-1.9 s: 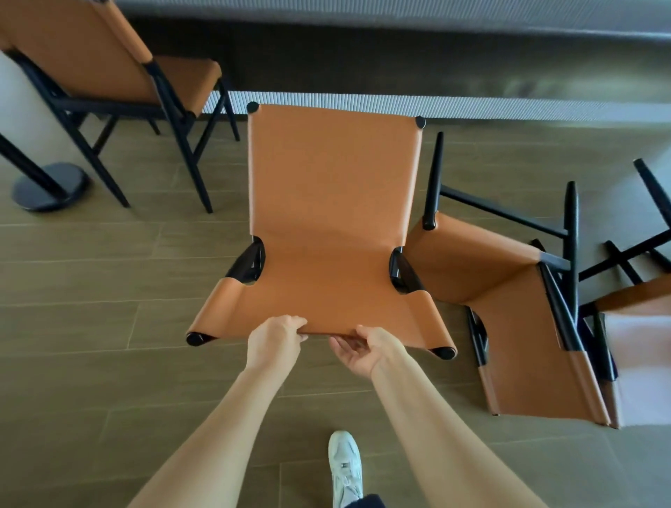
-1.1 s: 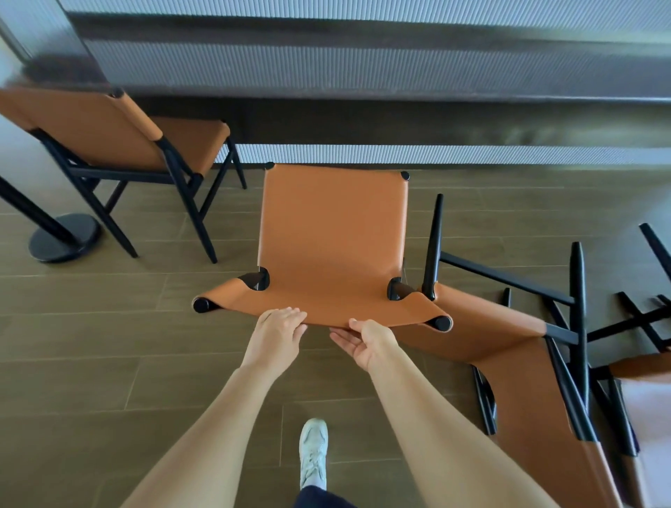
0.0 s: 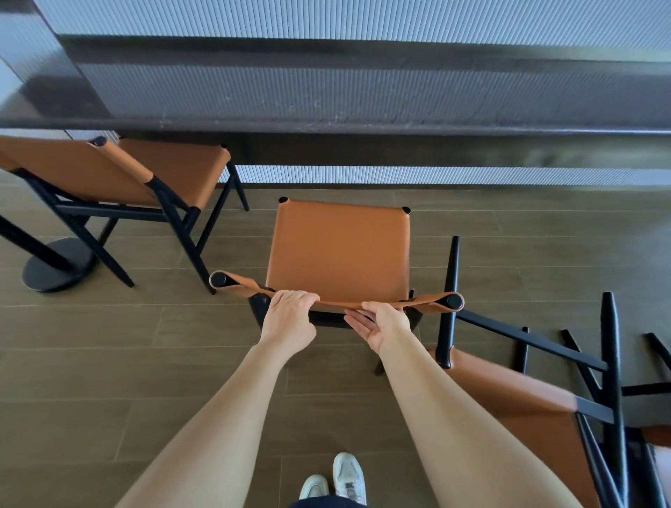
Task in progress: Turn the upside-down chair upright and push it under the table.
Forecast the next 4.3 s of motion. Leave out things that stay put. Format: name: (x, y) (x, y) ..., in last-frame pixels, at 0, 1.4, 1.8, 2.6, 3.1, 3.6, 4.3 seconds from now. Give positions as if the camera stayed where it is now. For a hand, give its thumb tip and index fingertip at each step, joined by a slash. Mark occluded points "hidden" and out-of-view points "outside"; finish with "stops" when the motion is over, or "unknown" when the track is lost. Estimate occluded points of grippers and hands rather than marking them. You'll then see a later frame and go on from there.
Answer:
tan leather chair with black frame: (338, 270) (339, 262) (336, 257) (342, 209) (346, 187) (347, 177) (306, 148)
left hand: (298, 315)/(316, 287) (289, 263)/(285, 268) (289, 262)/(286, 258) (298, 159)/(299, 160) (303, 118)/(306, 115) (302, 101)/(306, 104) (255, 74)/(255, 73)
right hand: (363, 309)/(381, 295) (374, 273)/(377, 276) (374, 268)/(382, 266) (380, 168)/(383, 162) (381, 128)/(382, 126) (380, 106)/(382, 108) (329, 79)/(335, 77)

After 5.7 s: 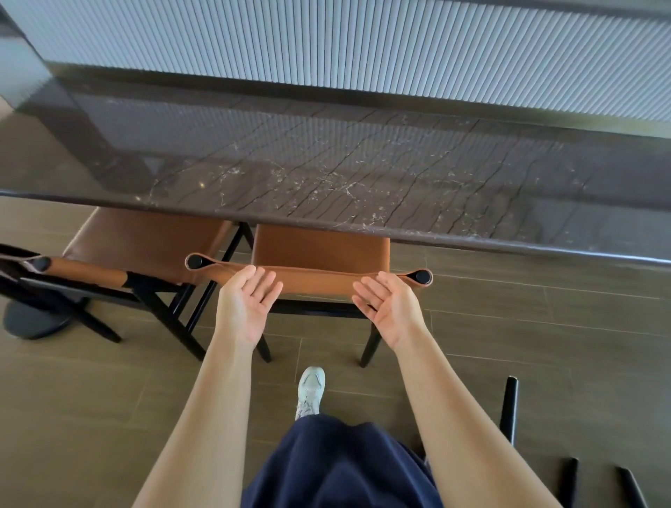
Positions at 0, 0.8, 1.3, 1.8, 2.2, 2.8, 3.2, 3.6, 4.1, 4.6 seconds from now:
left hand: (251, 271)/(255, 267) (259, 398)/(274, 385) outside unknown
right hand: (377, 279)/(370, 275) (371, 465)/(356, 444) outside unknown

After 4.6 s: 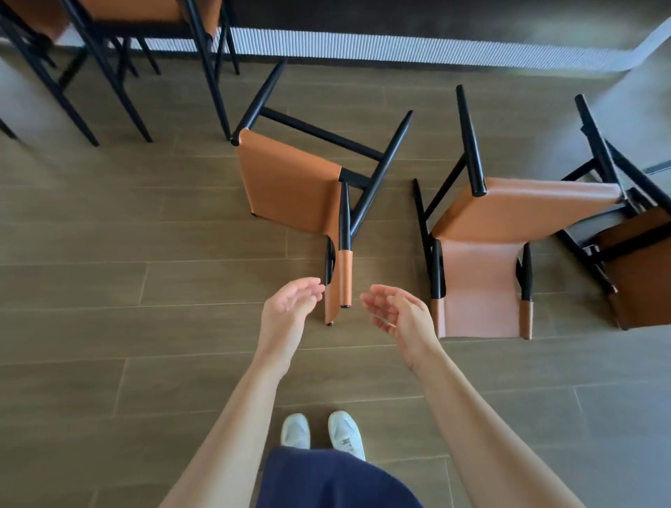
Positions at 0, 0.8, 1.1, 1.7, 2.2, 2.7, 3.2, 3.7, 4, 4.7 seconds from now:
tan leather chair with black frame: (318, 197) (318, 197) (318, 197) (318, 197) (326, 219) (327, 222) (324, 220) (315, 205) (319, 184) (344, 140)
left hand: (311, 299)/(323, 281) (316, 301)/(326, 299) (323, 301)/(330, 301) (331, 322)/(331, 308) (337, 315)/(335, 301) (335, 310)/(338, 310) (333, 308)/(333, 301) (317, 303)/(321, 300) (310, 287)/(317, 285) (331, 215)/(339, 213)
right hand: (388, 301)/(370, 290) (363, 317)/(357, 310) (353, 317)/(350, 311) (336, 318)/(342, 303) (336, 305)/(335, 298) (334, 308)/(336, 296) (332, 307)/(334, 289) (325, 299)/(321, 282) (329, 271)/(320, 262) (358, 186)/(351, 187)

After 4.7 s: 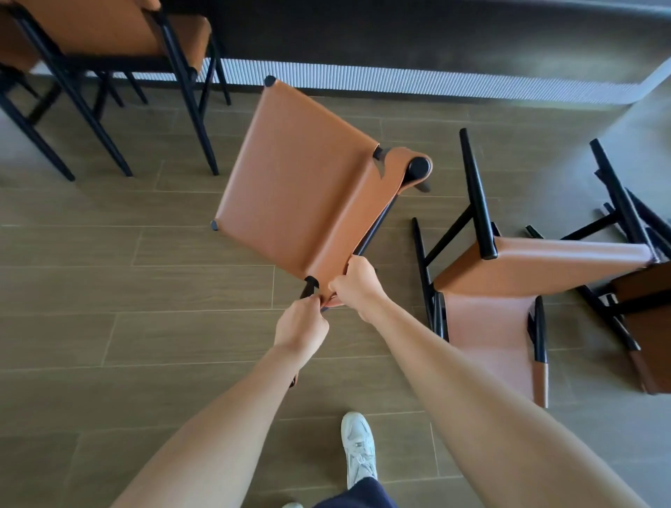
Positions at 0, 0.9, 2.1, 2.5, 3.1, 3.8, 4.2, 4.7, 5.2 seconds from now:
tan leather chair with black frame: (330, 204) (332, 135) (328, 106) (322, 111) (316, 141) (317, 170) (311, 161) (311, 161) (314, 154)
left hand: (310, 309)/(321, 303) (286, 114)/(293, 124) (298, 27)/(304, 43) (296, 41)/(300, 54) (278, 112)/(291, 116) (271, 166)/(285, 169) (280, 158)/(287, 160) (256, 165)/(275, 197) (280, 176)/(279, 182)
right hand: (343, 276)/(335, 277) (328, 107)/(330, 99) (341, 46)/(338, 41) (335, 56)/(334, 55) (323, 118)/(325, 135) (315, 169)/(317, 184) (319, 161)/(323, 197) (373, 170)/(369, 205) (361, 188)/(367, 193)

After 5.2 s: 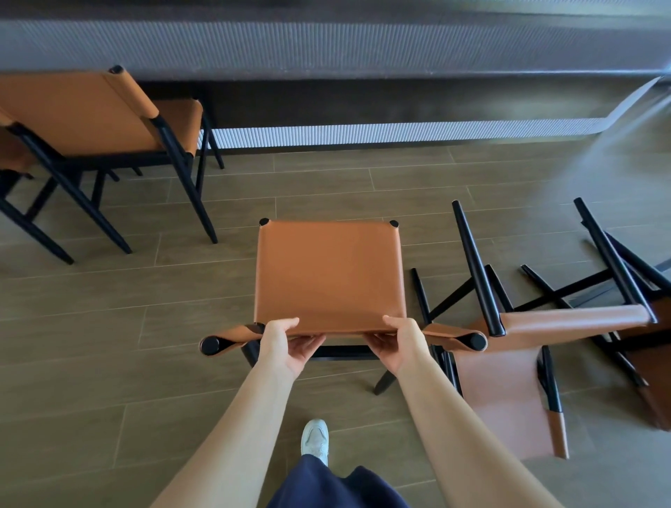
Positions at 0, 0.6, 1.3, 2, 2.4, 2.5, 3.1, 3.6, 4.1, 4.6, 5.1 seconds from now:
tan leather chair with black frame: (331, 295) (331, 253) (337, 190) (336, 162) (335, 137) (329, 124) (298, 73) (299, 96) (299, 107) (299, 121) (299, 124)
left hand: (302, 323)/(299, 319) (304, 252)/(300, 241) (307, 150)/(309, 145) (305, 101)/(310, 104) (303, 71)/(308, 73) (297, 60)/(302, 60) (265, 26)/(262, 22) (270, 50)/(264, 44) (271, 67)/(267, 63) (271, 90)/(269, 84) (270, 87)/(269, 90)
right hand: (379, 322)/(383, 317) (381, 257)/(383, 250) (377, 158)/(377, 155) (372, 114)/(367, 118) (368, 81)/(363, 89) (359, 68)/(355, 73) (321, 28)/(327, 25) (320, 55)/(326, 53) (320, 70)/(325, 67) (320, 92)/(325, 87) (320, 88)/(322, 90)

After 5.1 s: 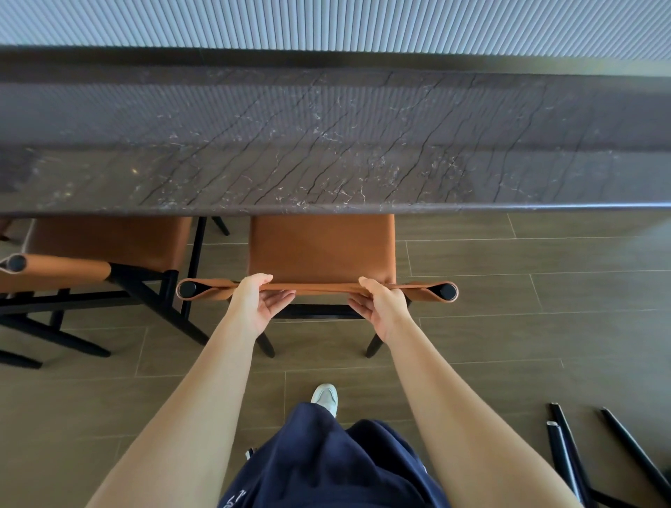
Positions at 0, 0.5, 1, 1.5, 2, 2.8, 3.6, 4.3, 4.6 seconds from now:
left hand: (275, 280)/(274, 276) (283, 322)/(297, 319) (320, 492)/(335, 468) outside outside unknown
right hand: (359, 281)/(362, 281) (415, 344)/(407, 336) outside outside outside unknown

